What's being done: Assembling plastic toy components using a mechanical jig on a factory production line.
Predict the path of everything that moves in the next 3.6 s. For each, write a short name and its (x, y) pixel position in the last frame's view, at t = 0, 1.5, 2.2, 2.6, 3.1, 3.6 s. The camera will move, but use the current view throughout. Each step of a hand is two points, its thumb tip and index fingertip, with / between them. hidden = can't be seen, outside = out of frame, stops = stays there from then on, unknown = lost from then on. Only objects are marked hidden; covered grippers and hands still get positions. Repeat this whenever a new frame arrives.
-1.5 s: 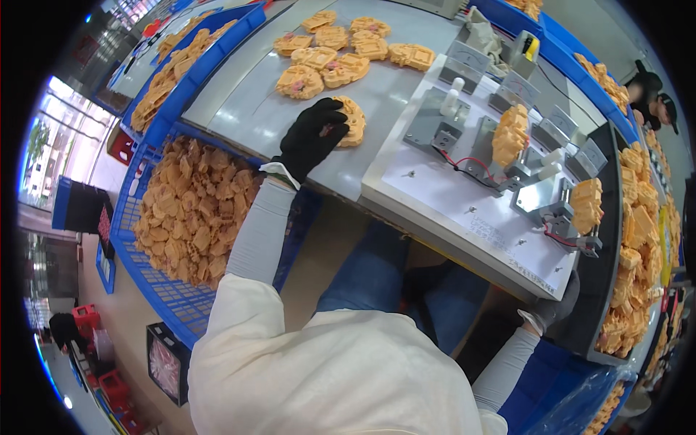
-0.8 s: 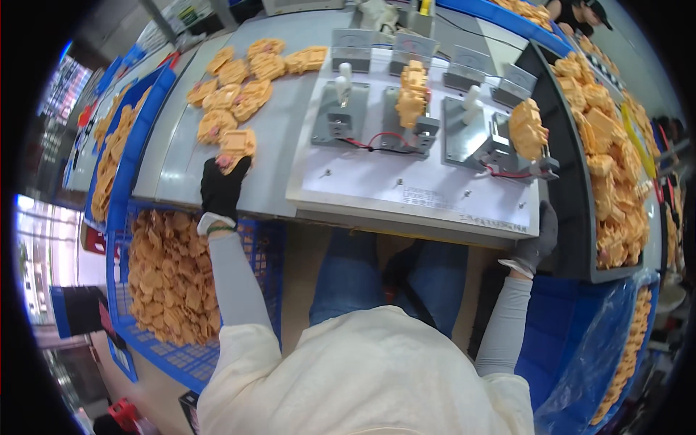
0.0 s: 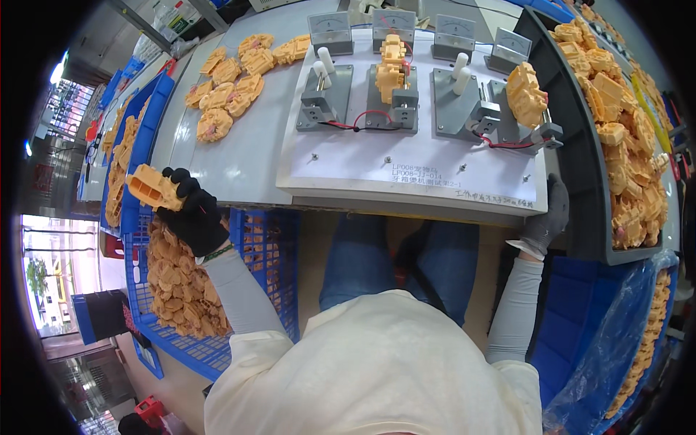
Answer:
orange plastic toy gearbox: (154, 188) (148, 215) (232, 209) (273, 225) (369, 198) (386, 210)
left hand: (159, 210)/(168, 171) (146, 203)/(158, 189) (184, 201)/(210, 159) (235, 202)/(256, 166) (340, 204)/(357, 161) (366, 217)/(376, 170)
right hand: (558, 186)/(552, 174) (554, 187)/(548, 176) (561, 213)/(564, 198) (386, 169)/(391, 142) (407, 162)/(408, 140) (529, 178)/(533, 172)

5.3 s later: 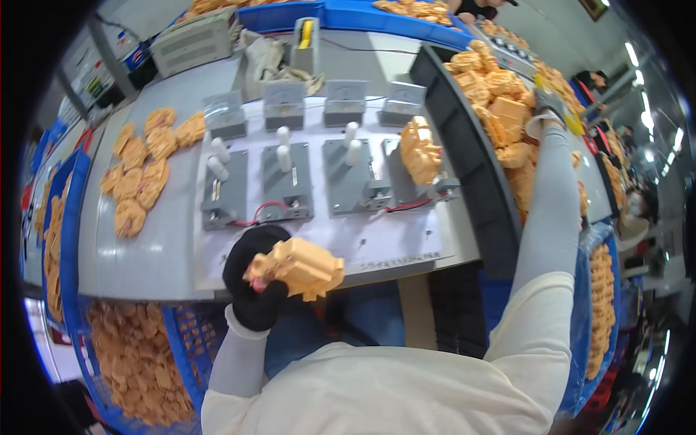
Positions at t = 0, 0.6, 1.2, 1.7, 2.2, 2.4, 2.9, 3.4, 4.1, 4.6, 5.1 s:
orange plastic toy gearbox: (298, 269) (266, 257) (234, 183) (302, 108) (290, 147) stops
orange plastic toy gearbox with red wire: (152, 183) (152, 183) (152, 183) (152, 183) (152, 183) (154, 179) (158, 172) (172, 196) (160, 214) (97, 261) (96, 299)
left hand: (283, 275)/(273, 240) (231, 275)/(228, 226) (194, 195)/(199, 164) (317, 131)/(309, 106) (254, 148)/(241, 108) (167, 194)/(156, 174) (178, 183)/(155, 168) (173, 206)/(162, 195) (156, 222)/(147, 211) (96, 276)/(100, 242) (87, 314)/(100, 264)
right hand: (542, 94)/(551, 91) (343, 218)/(332, 191) (295, 219)/(302, 194) (294, 237)/(299, 206) (302, 237)/(307, 215) (292, 238)/(295, 226) (295, 244)/(300, 238) (288, 268)/(302, 269) (281, 276)/(293, 273) (300, 280)/(310, 275) (435, 223)/(437, 207)

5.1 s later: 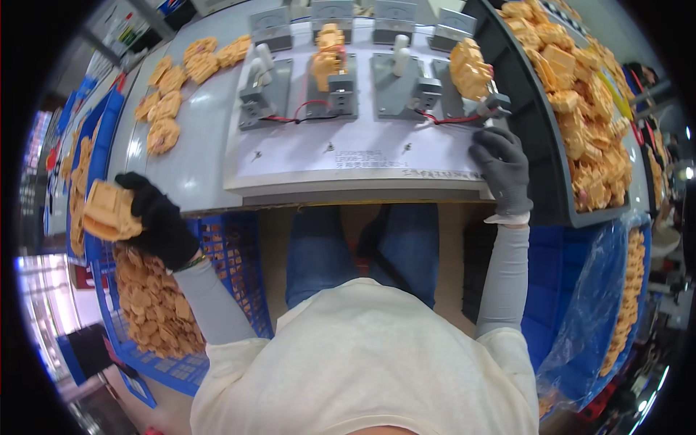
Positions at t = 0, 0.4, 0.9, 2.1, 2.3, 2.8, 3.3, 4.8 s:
orange plastic toy gearbox: (470, 69) (470, 69) (470, 69) (470, 65) (501, 35) (610, 128) hidden hidden
orange plastic toy gearbox with red wire: (112, 211) (140, 211) (288, 191) (505, 174) (501, 177) (492, 155) (477, 28) (471, 70)
left hand: (101, 229)/(120, 173) (123, 229)/(150, 188) (231, 182)/(253, 155) (484, 183)/(502, 149) (480, 185)/(499, 150) (476, 173)/(474, 133) (461, 25)/outside (247, 143)/(237, 126)
right hand: (478, 152)/(480, 135) (480, 143)/(481, 135) (477, 148)/(478, 143) (472, 76)/(478, 42) (503, 45)/(518, 15) (603, 121)/(625, 122) (488, 122)/(502, 103) (497, 140)/(501, 127)

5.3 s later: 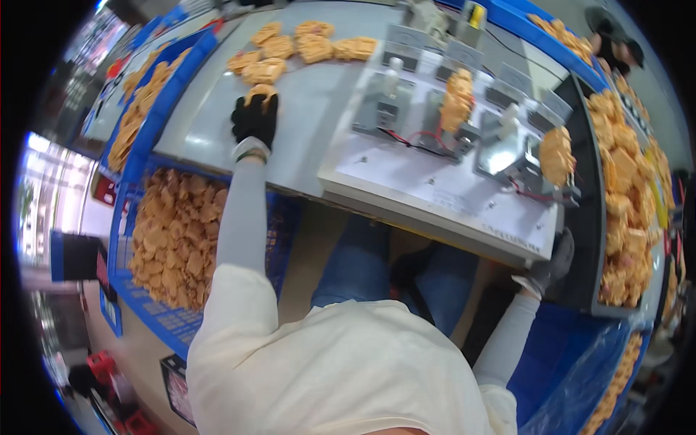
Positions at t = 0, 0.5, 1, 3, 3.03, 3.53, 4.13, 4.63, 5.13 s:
orange plastic toy gearbox with red wire: (260, 96) (275, 121) (319, 100) (248, 124) (246, 124) (242, 124) (249, 128) stops
left hand: (276, 101)/(262, 94) (266, 135)/(253, 126) (282, 111)/(266, 90) (243, 130)/(243, 135) (242, 130)/(242, 135) (227, 130)/(237, 129) (250, 130)/(255, 134) (236, 137)/(251, 120) (240, 136)/(249, 128)
right hand: (564, 239)/(565, 229) (566, 256)/(574, 251) (424, 183)/(433, 167) (421, 187)/(428, 171) (421, 188)/(428, 172) (419, 189)/(425, 173) (429, 188)/(434, 171) (430, 188)/(436, 170) unknown

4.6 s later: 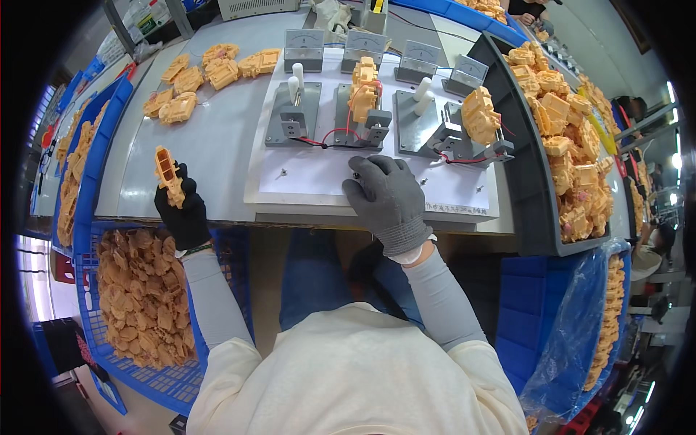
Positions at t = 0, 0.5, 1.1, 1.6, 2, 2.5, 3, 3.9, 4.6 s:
orange plastic toy gearbox with red wire: (169, 176) (171, 177) (173, 174) (121, 220) (365, 257) (388, 189) (383, 192) (285, 138) (365, 57)
left hand: (162, 184)/(172, 164) (166, 183)/(171, 172) (169, 180)/(175, 165) (123, 233)/(133, 208) (344, 276)/(362, 232) (371, 206)/(385, 168) (368, 194)/(369, 169) (247, 163)/(257, 137) (377, 55)/(365, 37)

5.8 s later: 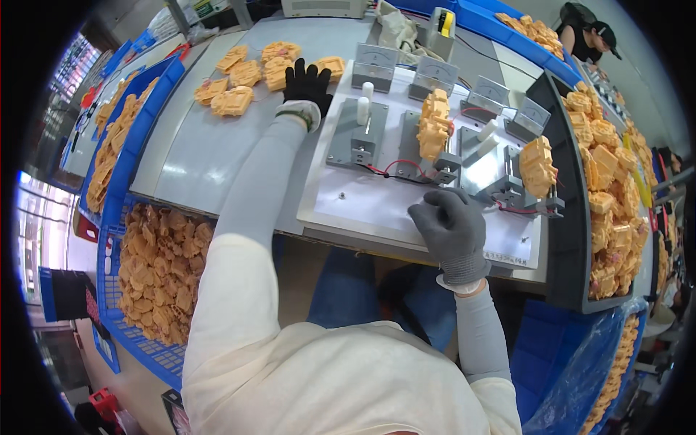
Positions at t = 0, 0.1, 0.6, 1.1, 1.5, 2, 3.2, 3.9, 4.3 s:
orange plastic toy gearbox with red wire: (327, 70) (309, 88) (262, 166) (263, 185) stops
left hand: (325, 93)/(324, 73) (318, 104)/(313, 93) (279, 180)/(263, 163) (319, 163)/(320, 138) (404, 115)/(429, 129) (419, 156)/(425, 137) (417, 126)/(448, 109) (411, 131)/(453, 104) (383, 107)/(412, 83)
right hand: (421, 208)/(432, 201) (418, 210)/(429, 200) (426, 207)/(433, 202) (443, 199)/(449, 183) (438, 204)/(444, 188) (437, 203)/(443, 189) (429, 180)/(438, 173) (441, 175)/(449, 174) (455, 185)/(454, 180)

